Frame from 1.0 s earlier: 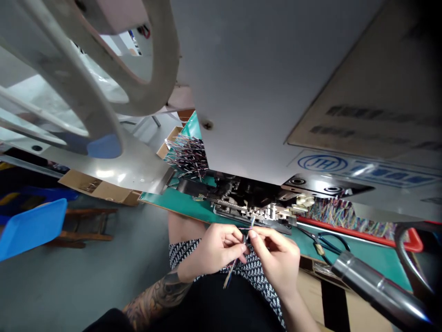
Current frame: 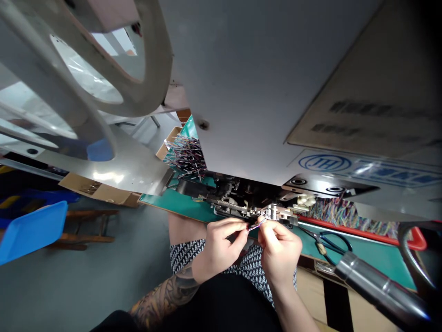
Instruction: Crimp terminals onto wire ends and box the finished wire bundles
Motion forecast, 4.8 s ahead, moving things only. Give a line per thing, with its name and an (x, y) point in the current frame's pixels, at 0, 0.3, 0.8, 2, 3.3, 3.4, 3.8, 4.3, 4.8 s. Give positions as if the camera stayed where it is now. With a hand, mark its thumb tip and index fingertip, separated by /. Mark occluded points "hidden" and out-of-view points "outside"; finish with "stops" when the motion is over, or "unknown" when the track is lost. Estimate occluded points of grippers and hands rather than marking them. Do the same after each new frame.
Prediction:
left hand: (246, 229)/(254, 228) (246, 228)/(254, 227) (242, 234)/(250, 238) (242, 237)/(246, 241) (238, 235)/(242, 239) (239, 233)/(243, 237) (242, 226)/(247, 226) (240, 224)/(247, 224) (241, 233)/(244, 238)
right hand: (260, 219)/(260, 239) (259, 219)/(259, 239) (258, 228)/(254, 230) (259, 228)/(257, 238) (254, 228)/(252, 238) (256, 226)/(254, 234) (258, 219)/(256, 235) (257, 217)/(255, 234) (256, 230)/(255, 238)

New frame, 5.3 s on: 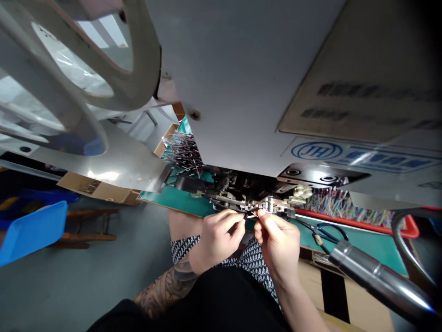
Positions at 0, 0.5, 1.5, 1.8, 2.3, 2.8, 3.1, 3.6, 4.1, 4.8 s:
short black cable with colored wire ends: (249, 217) (248, 218) (249, 215) (251, 219) (251, 244) (251, 246) (251, 245) (251, 247) (245, 251) (247, 246)
left hand: (242, 220)/(247, 220) (238, 221)/(245, 220) (240, 218)/(246, 221) (241, 222)/(248, 219) (250, 239)/(254, 240) (249, 241)/(248, 244) (249, 240)/(248, 245) (251, 241)/(247, 248) (239, 237)/(239, 248) (241, 240)/(244, 241)
right hand: (258, 211)/(254, 219) (251, 214)/(252, 225) (257, 209)/(256, 229) (258, 216)/(256, 223) (248, 246)/(248, 253) (249, 248)/(256, 266) (250, 247)/(258, 265) (251, 248)/(261, 267) (248, 245)/(253, 262) (249, 247)/(253, 261)

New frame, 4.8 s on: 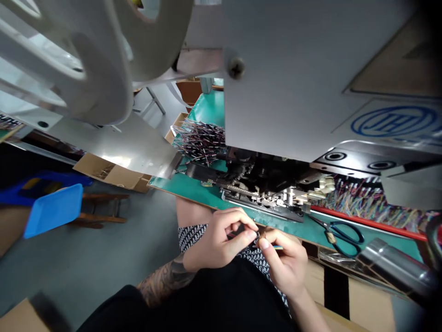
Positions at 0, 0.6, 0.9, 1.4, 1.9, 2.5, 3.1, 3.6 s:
short black cable with colored wire ends: (258, 237) (260, 223) (258, 211) (257, 208) (258, 214) (259, 248) (262, 243) (265, 241)
left hand: (252, 230)/(255, 232) (255, 226)/(256, 228) (249, 212)/(252, 216) (248, 211)/(250, 215) (248, 216)/(251, 220) (251, 253)/(250, 258) (252, 250)/(251, 255) (255, 252)/(253, 257)
right hand: (259, 238)/(263, 252) (271, 212)/(266, 218) (271, 206)/(265, 209) (270, 202)/(264, 208) (269, 210)/(264, 212) (270, 233)/(273, 244) (270, 233)/(267, 236) (274, 230)/(282, 262)

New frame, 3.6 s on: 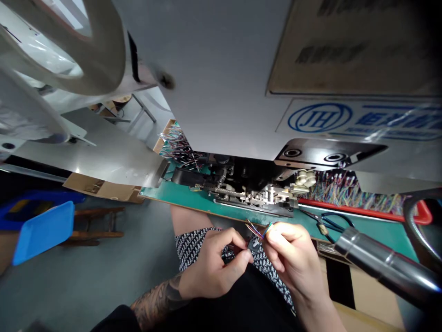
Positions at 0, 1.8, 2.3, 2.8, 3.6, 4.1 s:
short black cable with colored wire ends: (256, 241) (436, 299) hidden hidden hidden hidden
cardboard box with flaps: (346, 292) (346, 292) (341, 294) (326, 305) (331, 313) (328, 307)
left hand: (247, 253)/(245, 259) (263, 267)/(249, 272) (296, 279)/(293, 279) (322, 257)/(328, 246) (310, 265)/(313, 253) (308, 266)/(313, 257)
right hand: (262, 229)/(273, 260) (439, 298)/(423, 292) (319, 283)/(323, 283) outside (312, 308)/(316, 311) outside

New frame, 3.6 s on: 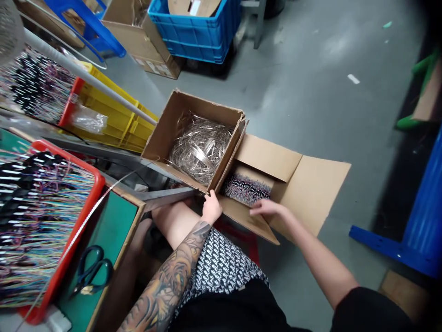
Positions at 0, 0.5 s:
right hand: (255, 210)/(259, 203) (281, 172)/(283, 161)

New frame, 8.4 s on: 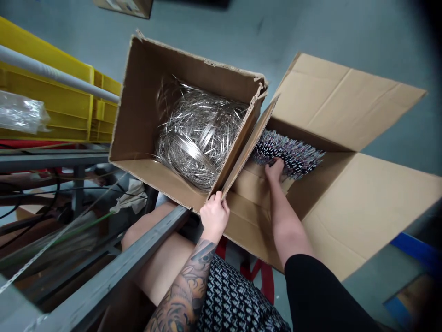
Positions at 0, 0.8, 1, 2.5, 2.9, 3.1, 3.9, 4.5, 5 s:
left hand: (222, 198)/(221, 199) (223, 198)/(222, 198) (223, 197)/(221, 198) (224, 196)/(222, 196) (223, 196)/(222, 196) (225, 195)/(222, 194) (200, 251)/(199, 235) outside outside
right hand: (268, 159)/(273, 157) (254, 160)/(258, 160) (268, 153)/(272, 152) unknown

